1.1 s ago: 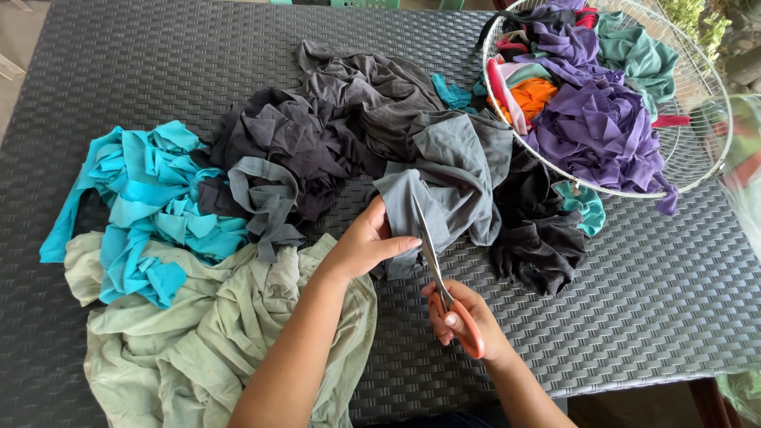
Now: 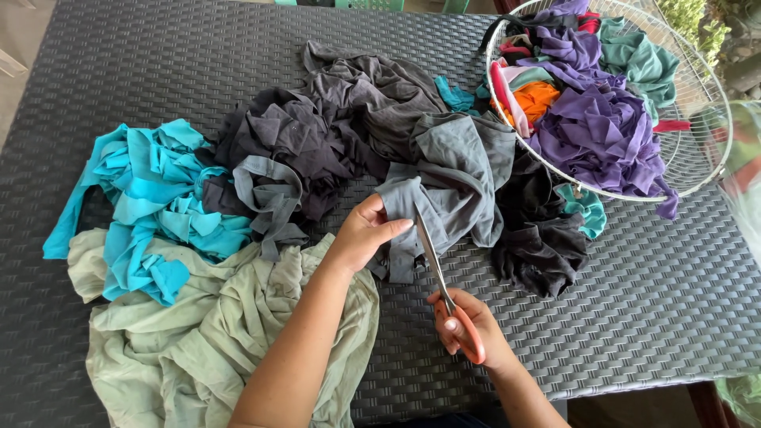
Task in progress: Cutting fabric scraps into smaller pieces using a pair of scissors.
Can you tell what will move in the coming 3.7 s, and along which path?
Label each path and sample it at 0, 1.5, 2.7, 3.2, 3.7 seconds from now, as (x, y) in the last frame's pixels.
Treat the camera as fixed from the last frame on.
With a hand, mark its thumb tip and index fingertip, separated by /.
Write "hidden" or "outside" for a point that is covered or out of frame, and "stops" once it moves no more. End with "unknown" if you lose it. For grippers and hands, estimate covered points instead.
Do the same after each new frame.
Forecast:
left hand: (407, 225)/(411, 194) (404, 216)/(410, 199) (416, 241)/(415, 191) (417, 239)/(416, 193) (403, 209)/(411, 202)

